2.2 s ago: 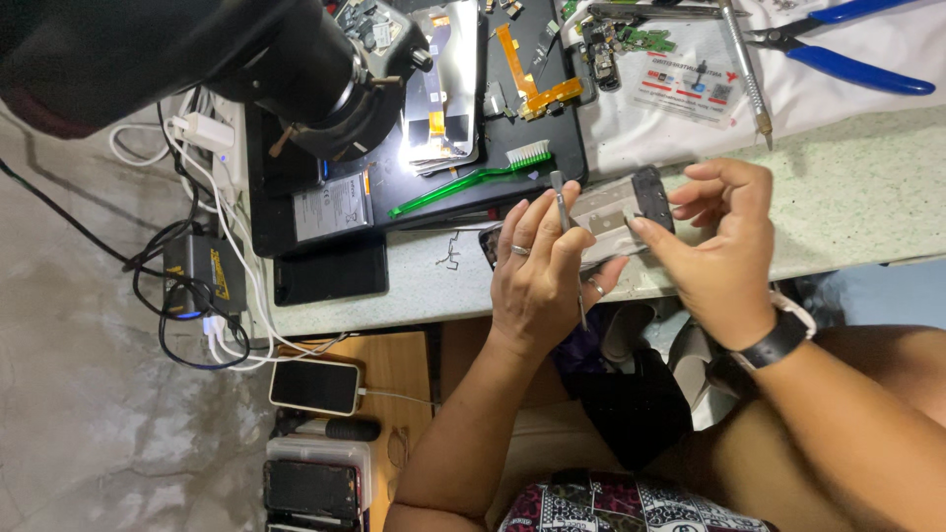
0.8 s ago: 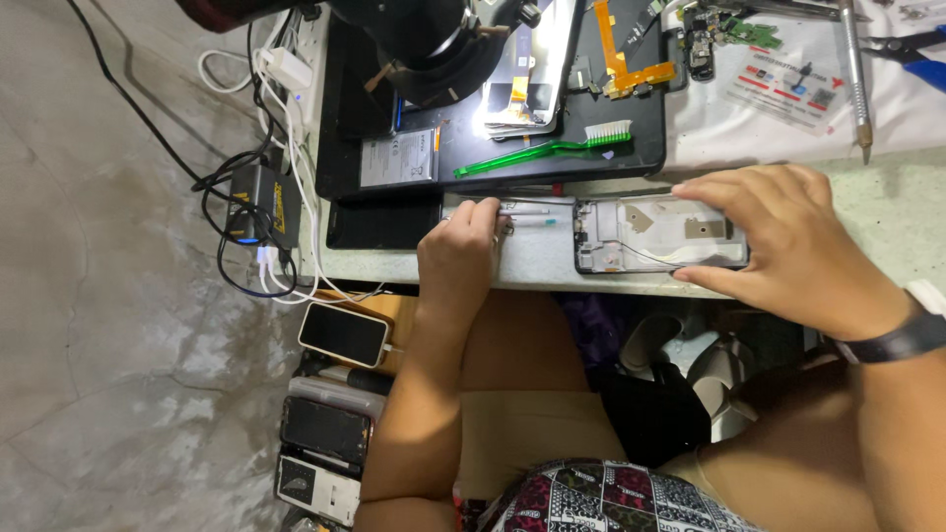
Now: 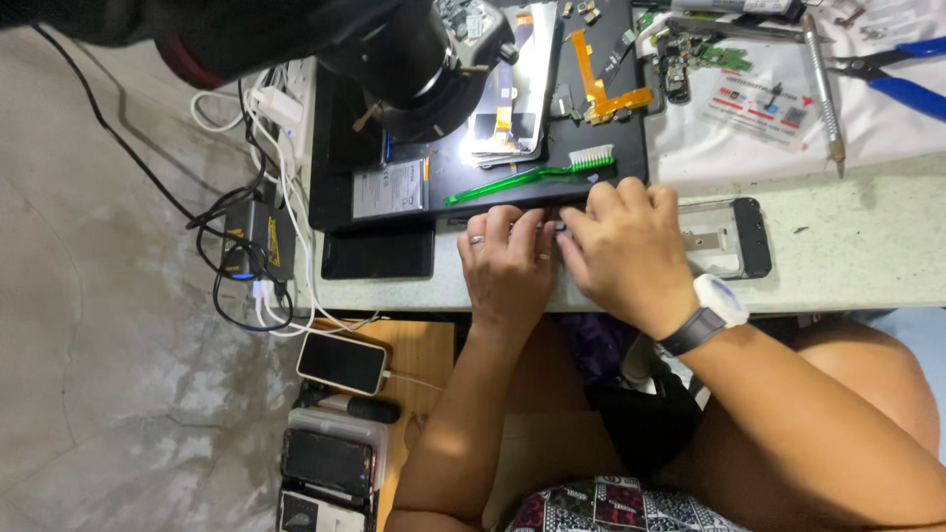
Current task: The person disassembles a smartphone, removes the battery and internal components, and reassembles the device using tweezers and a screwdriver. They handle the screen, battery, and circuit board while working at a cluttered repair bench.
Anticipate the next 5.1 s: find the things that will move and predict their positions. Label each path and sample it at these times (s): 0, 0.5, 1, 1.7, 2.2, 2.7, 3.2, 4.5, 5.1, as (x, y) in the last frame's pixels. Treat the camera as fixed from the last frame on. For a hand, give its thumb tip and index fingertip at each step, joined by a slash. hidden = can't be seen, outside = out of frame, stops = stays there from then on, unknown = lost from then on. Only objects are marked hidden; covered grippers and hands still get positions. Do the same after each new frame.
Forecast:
red-capped precision screwdriver: (510, 219) (514, 214) (522, 212) (517, 211) (516, 215) (517, 215) (520, 214) (531, 221) (527, 226)
left hand: (551, 225)/(540, 209) (553, 229)/(548, 217) (554, 228)/(549, 215) (546, 224)/(539, 205) (548, 221)/(539, 213) (552, 223)/(545, 213) (554, 226)/(549, 207) (562, 237)/(558, 217) (510, 221)/(507, 213)

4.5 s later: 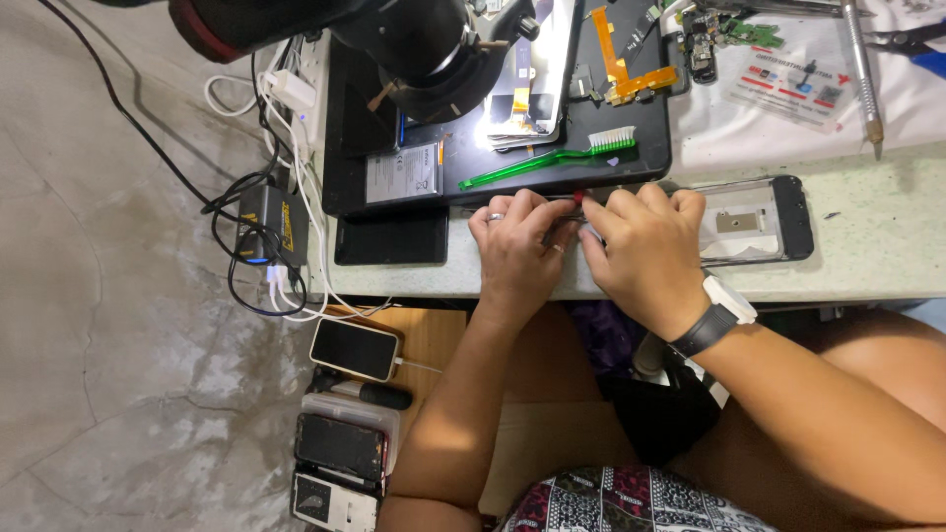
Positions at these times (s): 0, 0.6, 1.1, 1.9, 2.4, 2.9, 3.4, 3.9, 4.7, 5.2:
opened smartphone frame: (718, 223) (718, 223) (718, 223) (718, 223) (718, 223) (720, 226) (672, 231) (691, 233) stops
red-capped precision screwdriver: (544, 207) (541, 211) (566, 214) (559, 203) (573, 238) (517, 208) (515, 207) (748, 153) (774, 159) (812, 164)
left hand: (575, 225)/(572, 204) (522, 209)/(519, 200) (568, 214)/(554, 208) (570, 216)/(549, 209) (563, 217)/(548, 208) (528, 222)/(521, 193) (540, 222)/(526, 200) (750, 182)/(748, 105) (762, 190)/(797, 121) (757, 197)/(864, 132)
right hand: (581, 232)/(583, 203) (589, 217)/(586, 195) (593, 211)/(595, 209) (587, 224)/(588, 217) (623, 269)/(621, 255) (767, 251)/(786, 200) (731, 288)/(755, 213) (738, 287)/(787, 159) (742, 285)/(814, 150) (743, 287)/(829, 153)

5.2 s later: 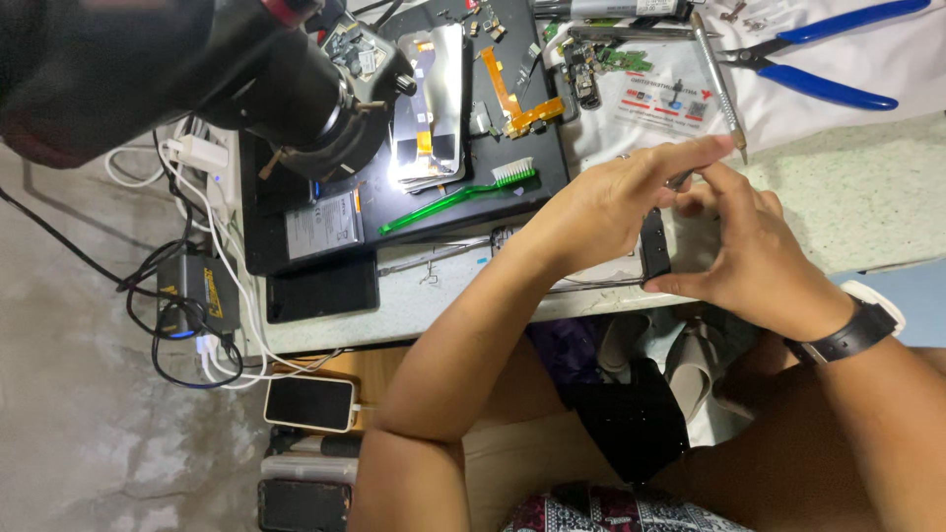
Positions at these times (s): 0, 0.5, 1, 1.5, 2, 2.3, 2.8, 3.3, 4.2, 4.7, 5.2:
red-capped precision screwdriver: (683, 174) (666, 182) (656, 169) (671, 176) (662, 170) (664, 171) (659, 170) (658, 176) hidden hidden hidden
left hand: (648, 207)/(714, 144) (663, 205)/(696, 157) (675, 194)/(681, 139) (683, 197)/(698, 139) (681, 192)/(684, 138) (683, 192)/(686, 147) (671, 194)/(674, 131) (671, 197)/(672, 141) (655, 216)/(721, 155) (688, 200)/(742, 148) (675, 201)/(721, 148)
right hand: (655, 290)/(698, 161) (656, 289)/(697, 150) (654, 289)/(694, 144) (651, 286)/(697, 137) (650, 286)/(703, 129) (651, 287)/(706, 128) (653, 289)/(713, 128) (653, 287)/(706, 128) (654, 285)/(702, 134) stops

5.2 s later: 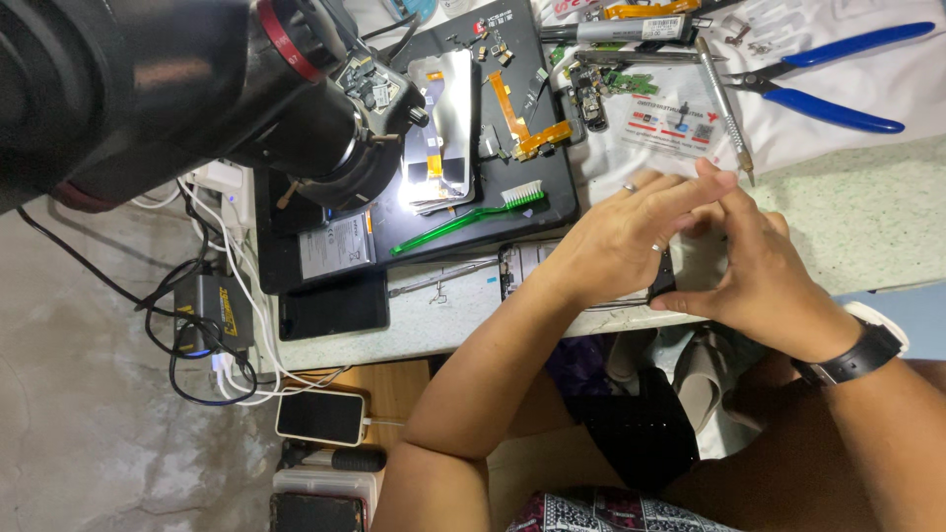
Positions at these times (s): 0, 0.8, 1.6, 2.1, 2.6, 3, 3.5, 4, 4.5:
red-capped precision screwdriver: hidden (677, 207) (690, 209) (698, 211) (697, 214) (696, 217) (681, 202) (686, 211) (679, 209)
left hand: (681, 226)/(726, 178) (690, 221)/(714, 168) (686, 230)/(726, 180) (701, 218)/(729, 170) (683, 232)/(723, 186) (690, 228)/(715, 179) (692, 229)/(702, 177) (692, 225)/(708, 173) (684, 226)/(701, 172)
right hand: (657, 306)/(705, 161) (657, 304)/(704, 159) (683, 230)/(704, 143) stops

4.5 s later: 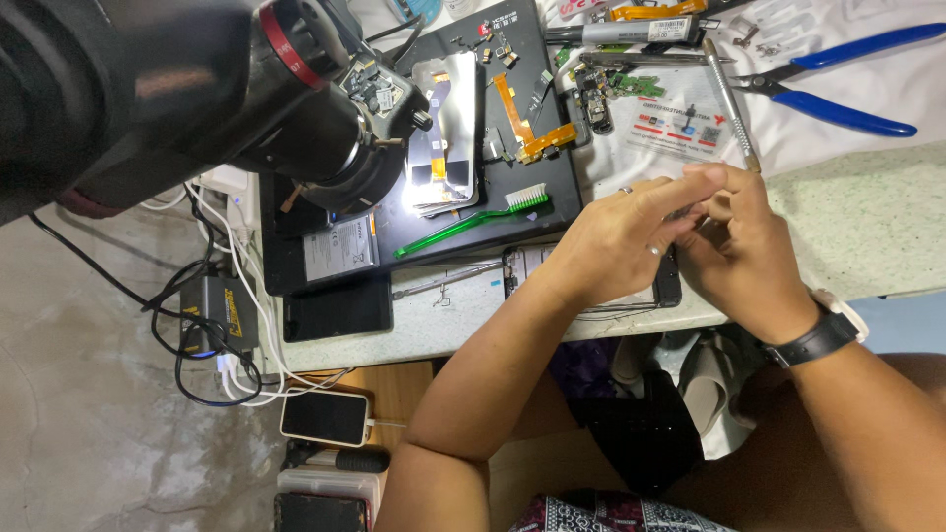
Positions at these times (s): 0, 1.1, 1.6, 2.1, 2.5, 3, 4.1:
red-capped precision screwdriver: (680, 211) (657, 202) (667, 208) (667, 210) (667, 211) hidden hidden
left hand: (686, 228)/(702, 174) (670, 220)/(668, 163) (677, 222)/(685, 167) (678, 232)/(717, 178) (677, 227)/(691, 178) (681, 228)/(692, 178) (684, 223)/(701, 185)
right hand: (679, 234)/(701, 170) (641, 285)/(688, 200) (643, 284)/(699, 195) (647, 284)/(718, 188) (653, 278)/(712, 183) (678, 239)/(700, 167) (678, 229)/(696, 153)

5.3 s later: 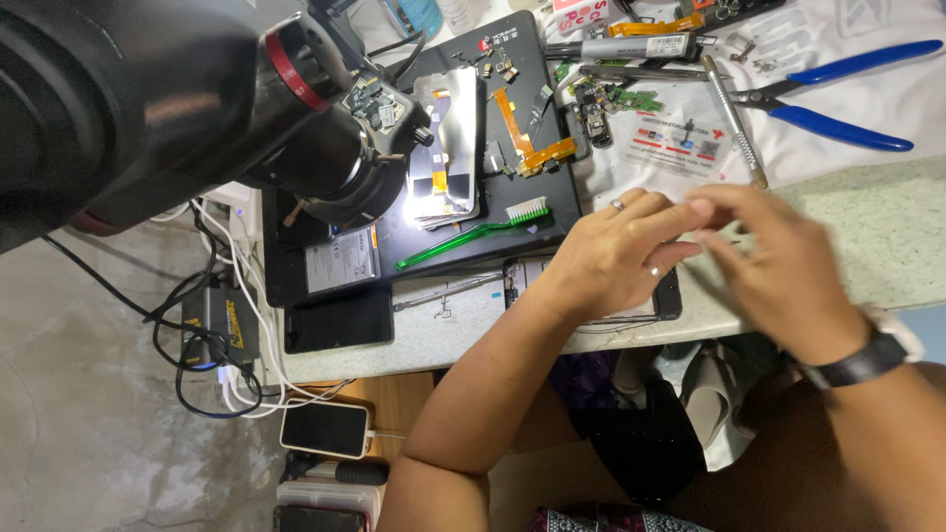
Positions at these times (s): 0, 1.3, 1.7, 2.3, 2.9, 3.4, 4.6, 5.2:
opened smartphone frame: (594, 290) (594, 290) (594, 290) (594, 290) (593, 293) (594, 287) (617, 287) (619, 290)
red-capped precision screwdriver: hidden hidden hidden hidden hidden (601, 198) (570, 348) (570, 354)
silver craft knife: (736, 126) (737, 124) (741, 124) (696, 129) stops
left hand: (690, 247)/(706, 199) (687, 245)/(701, 209) (689, 243)/(696, 198) (684, 251)/(708, 210) (677, 246)/(696, 202) (624, 215)/(586, 171) (618, 335)/(565, 274) (616, 337)/(563, 283)
right hand: (702, 233)/(705, 185) (763, 188)/(798, 169) (773, 184)/(797, 158) (770, 178)/(786, 168) (655, 294)/(692, 211) (648, 281)/(677, 200) (670, 254)/(681, 224) (672, 244)/(680, 230)

